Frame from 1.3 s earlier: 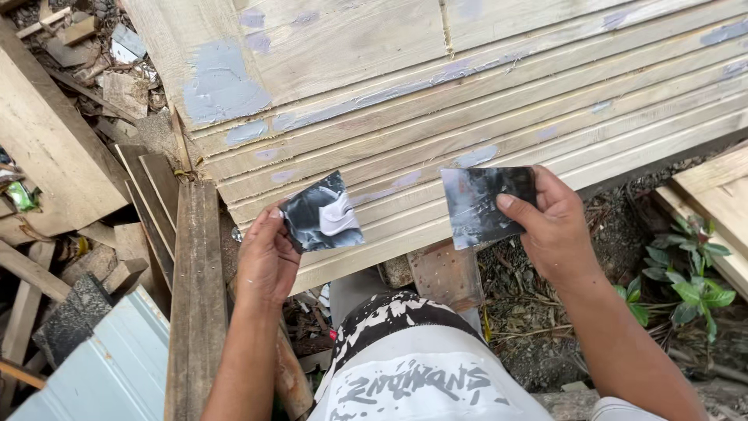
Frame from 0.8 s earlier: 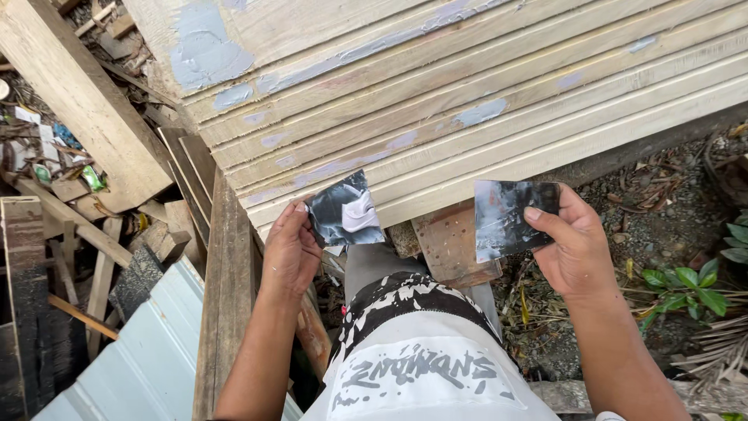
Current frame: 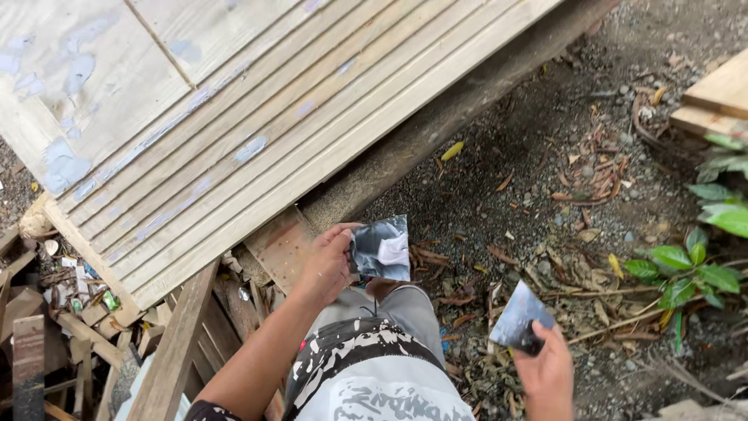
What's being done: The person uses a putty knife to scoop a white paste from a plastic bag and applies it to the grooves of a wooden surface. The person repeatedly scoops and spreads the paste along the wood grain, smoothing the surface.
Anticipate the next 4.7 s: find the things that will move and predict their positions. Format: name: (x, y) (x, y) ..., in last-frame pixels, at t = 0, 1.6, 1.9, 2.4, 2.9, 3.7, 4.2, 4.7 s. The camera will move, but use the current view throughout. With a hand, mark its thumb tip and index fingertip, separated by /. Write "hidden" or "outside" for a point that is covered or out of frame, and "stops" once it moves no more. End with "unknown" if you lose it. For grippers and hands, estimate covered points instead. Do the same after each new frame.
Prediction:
dark square scraper with a blob of white putty: (381, 248) (550, 88) (537, 82) (639, 36) (654, 39) (727, 15) outside outside
dark square scraper with a gray smeared edge: (521, 318) hidden (674, 172) (651, 182) (674, 155) (606, 161) (590, 175) (568, 168)
left hand: (351, 232)/(363, 227) (476, 122)/(483, 114) (471, 116)/(476, 109) (544, 60)/(554, 56) (592, 43)/(594, 41) (616, 26)/(621, 26) outside outside

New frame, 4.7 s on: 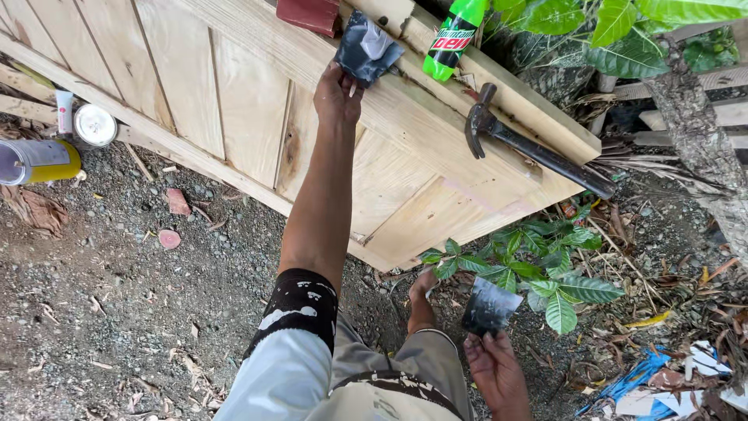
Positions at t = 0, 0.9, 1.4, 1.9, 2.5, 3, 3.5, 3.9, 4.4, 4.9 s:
dark square scraper with a blob of white putty: (368, 49) (461, 46) (461, 46) (461, 46) (461, 46) hidden hidden hidden hidden hidden
dark square scraper with a gray smeared edge: (491, 308) (443, 93) (483, 56) (436, 16) (436, 16) hidden hidden hidden hidden hidden
green-handled chisel: (0, 388) (0, 388) (0, 388) (0, 388) (0, 388) (0, 388) outside (10, 376) (17, 387) (34, 388)
white mug of dark drink: hidden hidden hidden hidden (11, 293) (11, 293) (11, 293) (11, 293) outside outside
left hand: (336, 62)/(344, 51) (307, 242)/(311, 247) (339, 223)/(343, 225) (422, 122)/(425, 136) (424, 237)/(421, 247) (266, 351)/(274, 354) (137, 339)/(139, 362) (143, 325)/(154, 342) (137, 330)/(149, 344) (147, 332)/(158, 344)
right hand: (488, 334)/(492, 322) (476, 123)/(479, 109) (516, 84)/(521, 72) (530, 232)/(532, 217) (562, 317)/(556, 307) (450, 229)/(446, 230) (61, 272)/(71, 271) (22, 294)/(36, 275) (7, 316)/(20, 320) (7, 296)/(21, 303)

